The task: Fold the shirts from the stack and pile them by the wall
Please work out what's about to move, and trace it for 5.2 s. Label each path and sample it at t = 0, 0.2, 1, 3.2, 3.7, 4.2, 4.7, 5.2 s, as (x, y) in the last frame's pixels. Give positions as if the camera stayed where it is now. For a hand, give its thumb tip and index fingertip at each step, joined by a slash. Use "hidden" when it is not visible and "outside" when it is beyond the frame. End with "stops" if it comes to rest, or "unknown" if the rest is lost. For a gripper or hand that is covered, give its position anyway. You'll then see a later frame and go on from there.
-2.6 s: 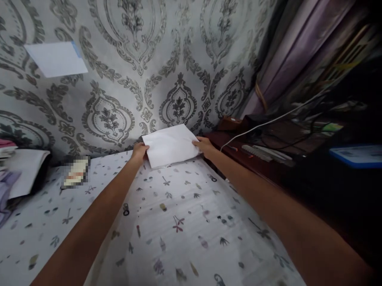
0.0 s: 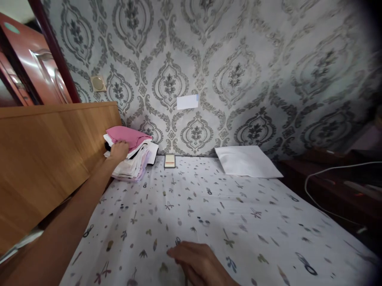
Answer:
pink smiley T-shirt: (127, 137) (128, 137) (193, 215) (200, 260) (197, 263) (204, 245) (201, 243) (201, 242)
left hand: (128, 148)/(130, 149) (131, 135)/(130, 137) (215, 188)/(213, 189) unknown

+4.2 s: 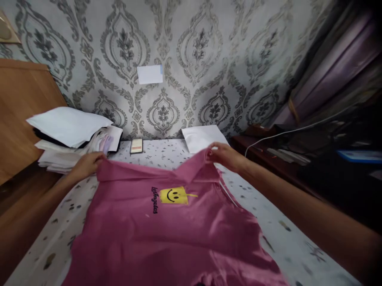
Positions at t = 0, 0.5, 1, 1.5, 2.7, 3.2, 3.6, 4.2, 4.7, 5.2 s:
pink smiley T-shirt: (170, 218) (169, 218) (169, 216) (169, 216) (165, 211) (168, 219) (171, 218) stops
left hand: (102, 161)/(106, 162) (110, 169)/(111, 170) (122, 170)/(124, 166) (111, 165)/(113, 162) outside/(101, 285) outside outside (115, 191)/(108, 181) (154, 177)/(148, 166) (124, 171)/(117, 164)
right hand: (203, 149)/(209, 150) (203, 162)/(203, 161) (244, 223)/(240, 212) (246, 228)/(240, 217) outside outside unknown

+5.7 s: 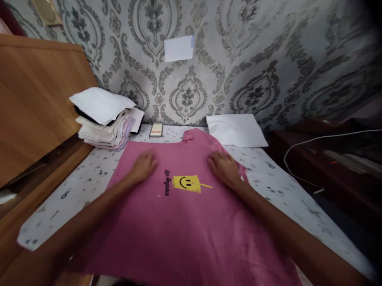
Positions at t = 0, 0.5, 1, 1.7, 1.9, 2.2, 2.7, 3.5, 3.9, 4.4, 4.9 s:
pink smiley T-shirt: (181, 205) (181, 205) (181, 205) (181, 205) (181, 205) (181, 191) (179, 192) (176, 210) (174, 208) (176, 209) (174, 215)
left hand: (156, 160)/(153, 153) (124, 175)/(120, 164) (126, 221)/(132, 196) (145, 160)/(145, 151) (143, 145)/(144, 141) (139, 142)/(142, 142) (136, 141)/(135, 144) (121, 158)/(126, 158) (125, 163)/(127, 161) (134, 162)/(135, 153) (181, 189)/(180, 184)
right hand: (209, 159)/(206, 159) (223, 198)/(222, 183) (217, 252)/(207, 223) (197, 153)/(194, 153) unknown

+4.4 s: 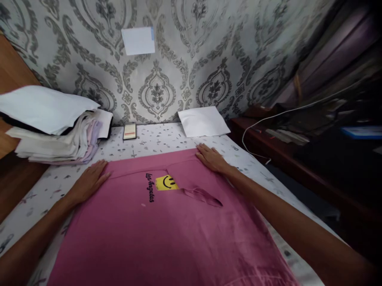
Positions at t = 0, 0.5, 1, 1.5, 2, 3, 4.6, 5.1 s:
pink smiley T-shirt: (164, 213) (163, 219) (166, 219) (170, 219) (164, 212) (163, 214) (165, 209) (157, 196)
left hand: (109, 174)/(108, 163) (166, 192)/(164, 187) (165, 179)/(171, 176) (179, 184)/(175, 179) (191, 183)/(192, 172) (112, 174)/(109, 164) unknown
right hand: (196, 154)/(195, 147) (198, 194)/(200, 187) (212, 196)/(214, 200) (213, 181)/(219, 191) (205, 147)/(205, 143) (193, 159)/(194, 152) outside (233, 177)/(230, 179)

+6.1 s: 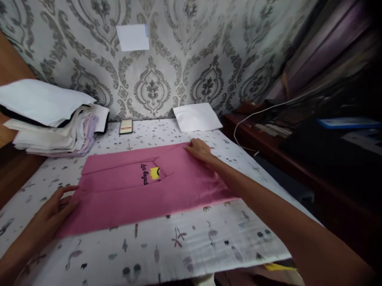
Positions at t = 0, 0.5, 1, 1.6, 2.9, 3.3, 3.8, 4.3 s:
left hand: (82, 196)/(80, 189) (81, 193)/(79, 186) (82, 195)/(81, 186) (61, 193)/(58, 180) (161, 180)/(163, 162) (196, 171)/(192, 157) (197, 169)/(195, 156) (199, 179)/(197, 165)
right hand: (186, 145)/(188, 148) (188, 139)/(188, 140) (189, 143)/(188, 143) (159, 179)/(153, 175) (231, 183)/(228, 182) (232, 185)/(236, 191) (233, 183)/(233, 188) (232, 180)/(224, 178)

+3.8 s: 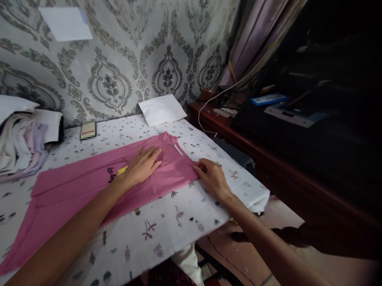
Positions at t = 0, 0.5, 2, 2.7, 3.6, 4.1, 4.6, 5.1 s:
pink smiley T-shirt: (116, 181) (117, 179) (113, 183) (124, 179) (107, 188) (99, 187) (98, 188) (96, 193)
left hand: (163, 161)/(162, 149) (165, 169)/(164, 156) (48, 172)/(51, 165) (155, 137)/(159, 131) (124, 139)/(125, 138) (112, 143)/(112, 141) (103, 154)/(105, 148) (135, 162)/(134, 149)
right hand: (195, 166)/(196, 170) (191, 164)/(186, 163) (39, 264)/(52, 245) (194, 170)/(199, 168) (128, 196)/(127, 202) (121, 204)/(118, 212) (107, 215)/(103, 223) (128, 201)/(122, 186)

